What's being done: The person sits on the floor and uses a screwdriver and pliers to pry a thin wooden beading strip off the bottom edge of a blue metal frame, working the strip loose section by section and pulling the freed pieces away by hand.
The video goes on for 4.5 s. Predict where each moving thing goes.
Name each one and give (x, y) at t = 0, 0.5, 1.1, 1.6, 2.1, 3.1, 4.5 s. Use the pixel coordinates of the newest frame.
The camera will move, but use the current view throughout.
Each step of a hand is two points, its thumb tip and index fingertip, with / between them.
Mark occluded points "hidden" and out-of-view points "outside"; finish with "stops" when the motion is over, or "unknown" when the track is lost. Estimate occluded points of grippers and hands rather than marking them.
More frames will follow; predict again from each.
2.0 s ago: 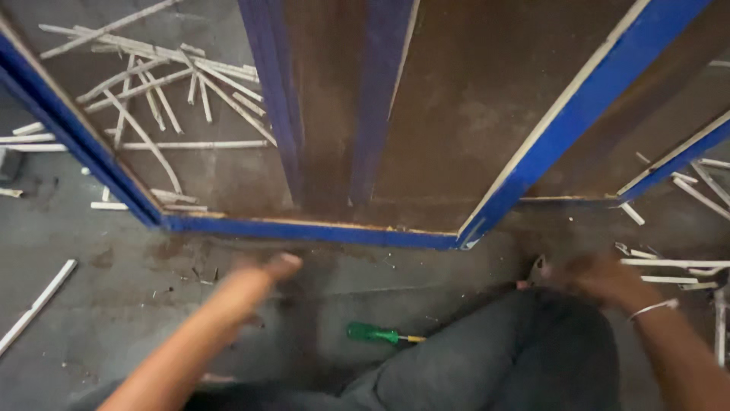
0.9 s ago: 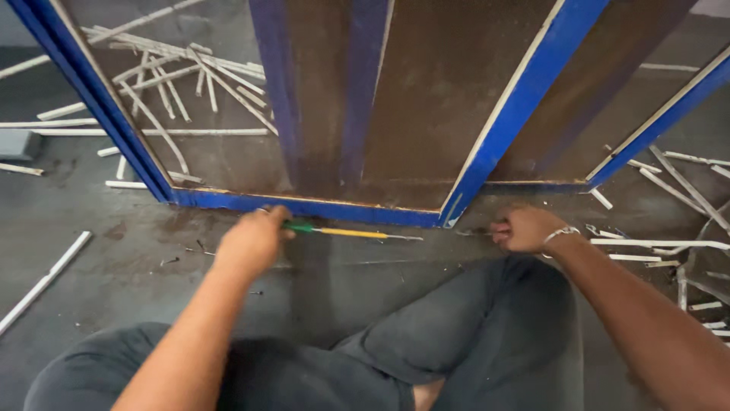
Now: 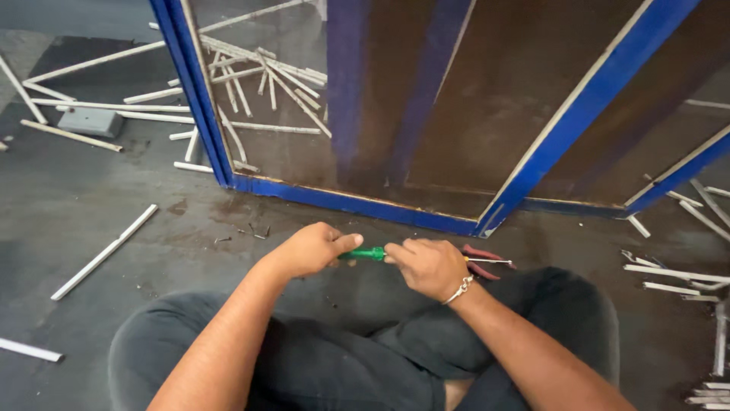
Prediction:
green screwdriver handle: (360, 253) (365, 260) (367, 281) (315, 262) (341, 233) (366, 279) (373, 289)
yellow-sleeved screwdriver shaft: (447, 257) (447, 269) (449, 263) (390, 247) (235, 210) (333, 190) (332, 196)
red-handled pliers: (479, 259) (479, 259) (479, 259) (469, 252) (462, 246) (423, 209) (404, 259)
left hand: (360, 240)/(343, 261) (376, 273)/(361, 262) (386, 289)/(362, 293) (332, 270)/(318, 266) (336, 215)/(325, 214) (358, 225)/(357, 238) (359, 231)/(359, 247)
right hand: (387, 268)/(388, 258) (393, 270)/(395, 266) (393, 285)/(400, 278) (437, 223)/(437, 209) (464, 259)/(484, 238) (435, 214)/(420, 194) (408, 257)/(404, 247)

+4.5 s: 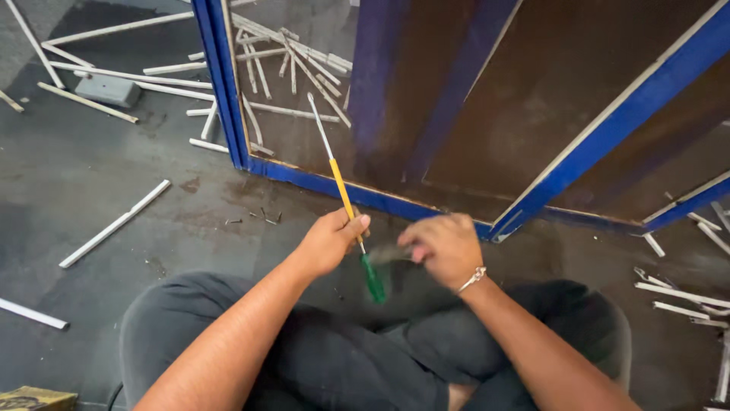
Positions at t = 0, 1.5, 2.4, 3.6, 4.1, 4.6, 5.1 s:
green screwdriver handle: (372, 279) (368, 279) (365, 271) (509, 218) (533, 289) (596, 356) (515, 269)
yellow-sleeved screwdriver shaft: (339, 180) (343, 186) (357, 199) (399, 211) (392, 271) (428, 314) (409, 271)
red-handled pliers: (408, 251) (404, 245) (399, 272) (429, 246) stops
left hand: (364, 219)/(362, 235) (367, 223)/(358, 232) (373, 228)/(364, 230) (376, 223)/(367, 214) (382, 282)/(365, 272) (415, 323)/(389, 307) (413, 285)/(397, 285)
right hand: (412, 250)/(409, 239) (411, 252)/(406, 244) (415, 270)/(413, 255) (480, 235)/(492, 214) (557, 306)/(533, 282) (570, 369)/(553, 335) (500, 279)/(498, 258)

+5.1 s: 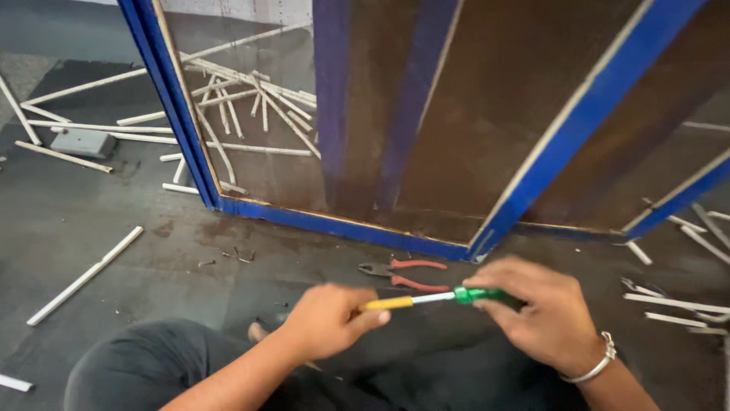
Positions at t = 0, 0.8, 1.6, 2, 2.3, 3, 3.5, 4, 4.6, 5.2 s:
green screwdriver handle: (485, 296) (270, 199) (382, 121) (354, 174) (348, 178) (382, 245) (374, 238) (377, 239) (375, 236) (391, 138)
yellow-sleeved screwdriver shaft: (379, 305) (336, 235) (435, 215) (417, 199) (413, 202) (285, 253) (278, 257) (280, 253) (281, 254) (430, 185)
red-handled pliers: (405, 273) (400, 286) (470, 265) (459, 254) (443, 301) (448, 258) (458, 378) (471, 363) (429, 284) (479, 260)
blue frame with mesh screen: (371, 120) (371, 120) (371, 120) (371, 120) (371, 120) (357, 146) (356, 149) (352, 145) (353, 142) (400, 124)
left hand: (385, 319)/(371, 320) (312, 190)/(298, 220) (427, 132)/(399, 165) (398, 158)/(380, 193) (395, 163)/(379, 196) (367, 253)/(376, 223) (355, 240)/(360, 228) (358, 237)/(361, 228) (359, 239)/(362, 224) (438, 134)/(413, 172)
right hand: (470, 307)/(465, 285) (417, 304)/(421, 278) (476, 280)/(479, 268) (467, 270)/(471, 263) (457, 309)/(441, 297) (461, 286)/(451, 262) (492, 382)/(472, 360) (475, 343)/(470, 337) (453, 299)/(453, 280) (486, 283)/(500, 277)

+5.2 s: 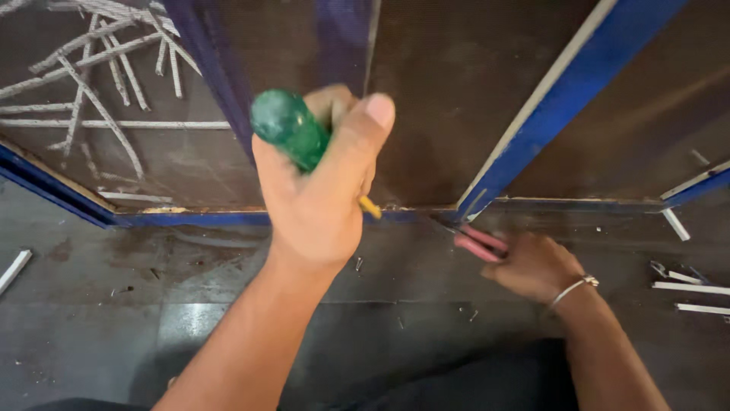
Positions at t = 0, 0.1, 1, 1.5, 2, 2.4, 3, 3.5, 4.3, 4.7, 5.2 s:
green screwdriver handle: (291, 128) (308, 114) (338, 96) (629, 78) (620, 97) (612, 98) (586, 86) (567, 86) (405, 52) (197, 310) (344, 231)
yellow-sleeved screwdriver shaft: (370, 207) (385, 189) (406, 190) hidden hidden hidden hidden hidden hidden (332, 263) (200, 274)
red-handled pliers: (474, 241) (487, 250) (473, 255) (506, 243) hidden hidden hidden (576, 221) (494, 294) stops
blue frame with mesh screen: (291, 108) (291, 108) (291, 108) (291, 108) (291, 108) (291, 108) (291, 108) (291, 108) (273, 90) (275, 90) (275, 99)
left hand: (378, 112)/(342, 182) (391, 86)/(357, 161) (415, 84)/(386, 135) (627, 126)/(574, 143) (610, 143)/(567, 153) (599, 147)/(557, 157) (582, 137)/(556, 145) (567, 137)/(534, 146) (445, 65)/(428, 99) (291, 251)/(284, 292) (318, 232)/(327, 205)
right hand: (483, 273)/(501, 259) (494, 281)/(505, 263) (487, 290)/(496, 269) (512, 277)/(525, 247) outside outside (693, 136)/(705, 78) (557, 248)/(568, 222) (470, 152)/(485, 131) (478, 154)/(491, 135) (445, 200)/(467, 193)

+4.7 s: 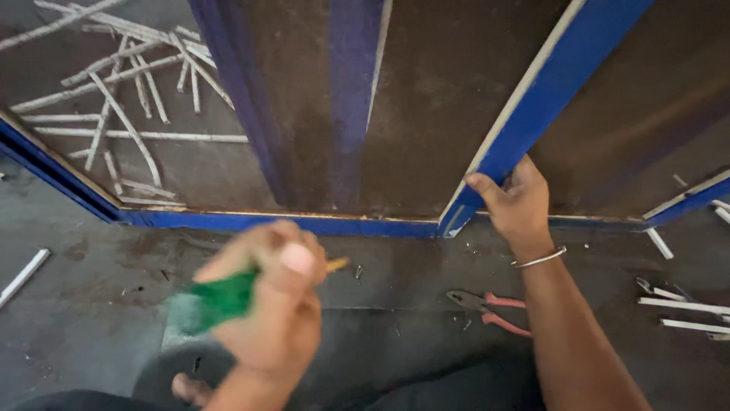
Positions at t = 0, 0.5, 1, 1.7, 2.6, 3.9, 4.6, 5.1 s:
green screwdriver handle: (217, 303) (344, 244) (339, 243) (244, 200) (238, 244) (301, 252) (286, 225) (282, 219)
yellow-sleeved screwdriver shaft: (335, 266) (205, 279) (217, 266) (197, 304) (98, 338) (176, 313) (186, 312) (175, 307)
blue frame with mesh screen: (291, 114) (288, 120) (283, 119) (188, 102) (185, 104) (205, 77) (165, 68) (125, 57)
left hand: (301, 254)/(291, 291) (320, 244)/(328, 218) (317, 247)/(322, 225) (275, 212)/(223, 190) (231, 249)/(196, 220) (291, 263)/(289, 244) (280, 239)/(270, 224) (278, 230)/(272, 212)
right hand: (472, 175)/(484, 158) (441, 217)/(461, 211) (437, 215)/(461, 205) (416, 153)/(455, 129) (421, 149)/(460, 120) (414, 201)/(435, 177) (359, 147)/(387, 117) (418, 21)/(459, 16)

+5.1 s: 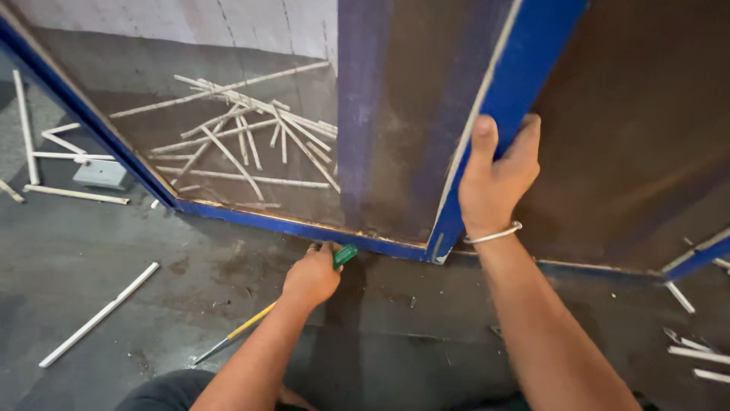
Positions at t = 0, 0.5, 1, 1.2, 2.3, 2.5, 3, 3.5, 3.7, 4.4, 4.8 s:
green screwdriver handle: (342, 256) (372, 282) (363, 278) (374, 283) (386, 273) (387, 267) (347, 233) (270, 220) (275, 222) (295, 225) (299, 220)
yellow-sleeved screwdriver shaft: (248, 324) (272, 321) (269, 317) (280, 312) (287, 280) (292, 282) (262, 299) hidden hidden hidden hidden
red-handled pliers: (536, 343) (536, 343) (536, 343) (536, 343) (536, 343) (536, 343) (535, 353) outside (449, 277) (473, 282) outside
blue frame with mesh screen: (297, 126) (364, 148) (359, 160) (365, 166) (364, 172) (358, 162) stops
left hand: (339, 265)/(334, 250) (366, 294)/(367, 268) (360, 286)/(363, 266) (374, 292)/(373, 276) (370, 268)/(373, 257) (368, 270)/(378, 250) (354, 242)/(341, 225) (289, 220)/(270, 212) (294, 222)/(275, 214) (312, 229)/(299, 224) (317, 221)/(306, 214)
right hand: (494, 117)/(514, 114) (585, 165)/(588, 153) (499, 261)/(513, 249) (489, 280)/(501, 268) (473, 273)/(512, 257) (488, 280)/(519, 266) (530, 366)/(532, 334) (461, 373)/(441, 367) (481, 296)/(485, 280) (494, 340)/(479, 327) (508, 399)/(490, 371)

